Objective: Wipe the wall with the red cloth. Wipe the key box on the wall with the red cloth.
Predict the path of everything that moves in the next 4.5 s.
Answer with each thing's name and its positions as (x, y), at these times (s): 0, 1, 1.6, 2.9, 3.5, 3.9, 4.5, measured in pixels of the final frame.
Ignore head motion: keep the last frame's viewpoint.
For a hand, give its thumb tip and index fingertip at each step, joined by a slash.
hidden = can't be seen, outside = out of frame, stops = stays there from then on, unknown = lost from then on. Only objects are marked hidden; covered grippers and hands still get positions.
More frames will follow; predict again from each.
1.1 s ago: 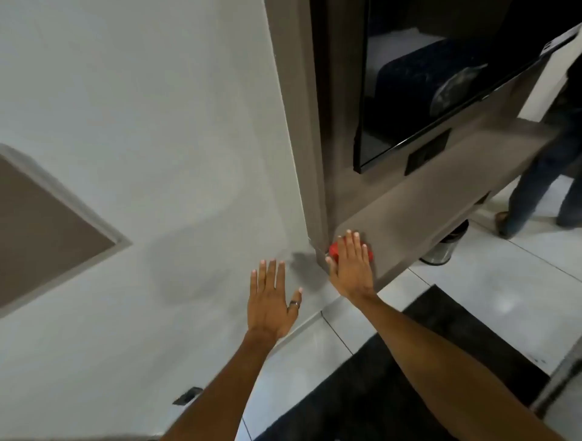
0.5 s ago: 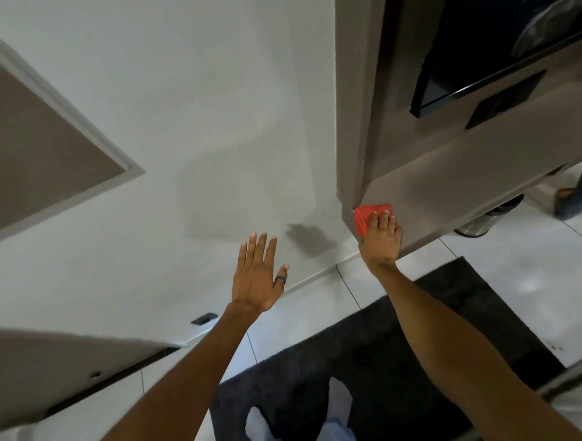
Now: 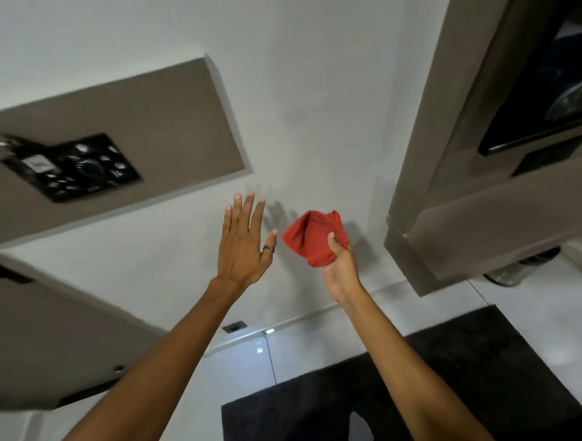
red cloth: (316, 237) (96, 166) (93, 158) (97, 157) (93, 159) (99, 148) (97, 156)
left hand: (263, 227)/(250, 198) outside (4, 167)/outside (3, 171)/outside stops
right hand: (321, 230)/(321, 216) (72, 186)/(82, 142) (74, 169)/(69, 136) (76, 167)/(65, 134) (80, 167)/(66, 137) (81, 164)/(64, 127) (82, 169)/(70, 139)

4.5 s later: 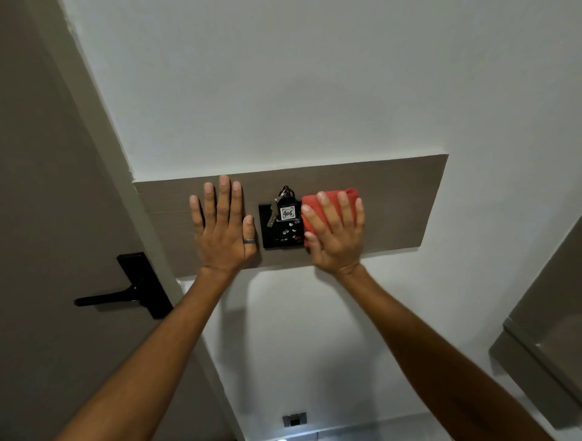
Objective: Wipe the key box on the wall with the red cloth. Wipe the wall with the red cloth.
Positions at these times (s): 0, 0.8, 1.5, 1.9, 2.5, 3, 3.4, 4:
red cloth: (330, 215) (293, 228) (289, 230) (299, 230) (328, 216) (353, 201) (474, 272) outside
left hand: (245, 214)/(227, 182) (245, 215)/(228, 183) (245, 214)/(227, 183) (243, 214)/(226, 183) (243, 216)/(229, 184) (242, 214)/(226, 183) (422, 287)/(420, 252) (527, 341)/(506, 315)
right hand: (312, 224)/(313, 198) (272, 240)/(279, 214) (266, 238)/(273, 213) (280, 242)/(281, 218) (302, 228)/(304, 202) (336, 216)/(329, 191) (468, 275)/(467, 245) outside

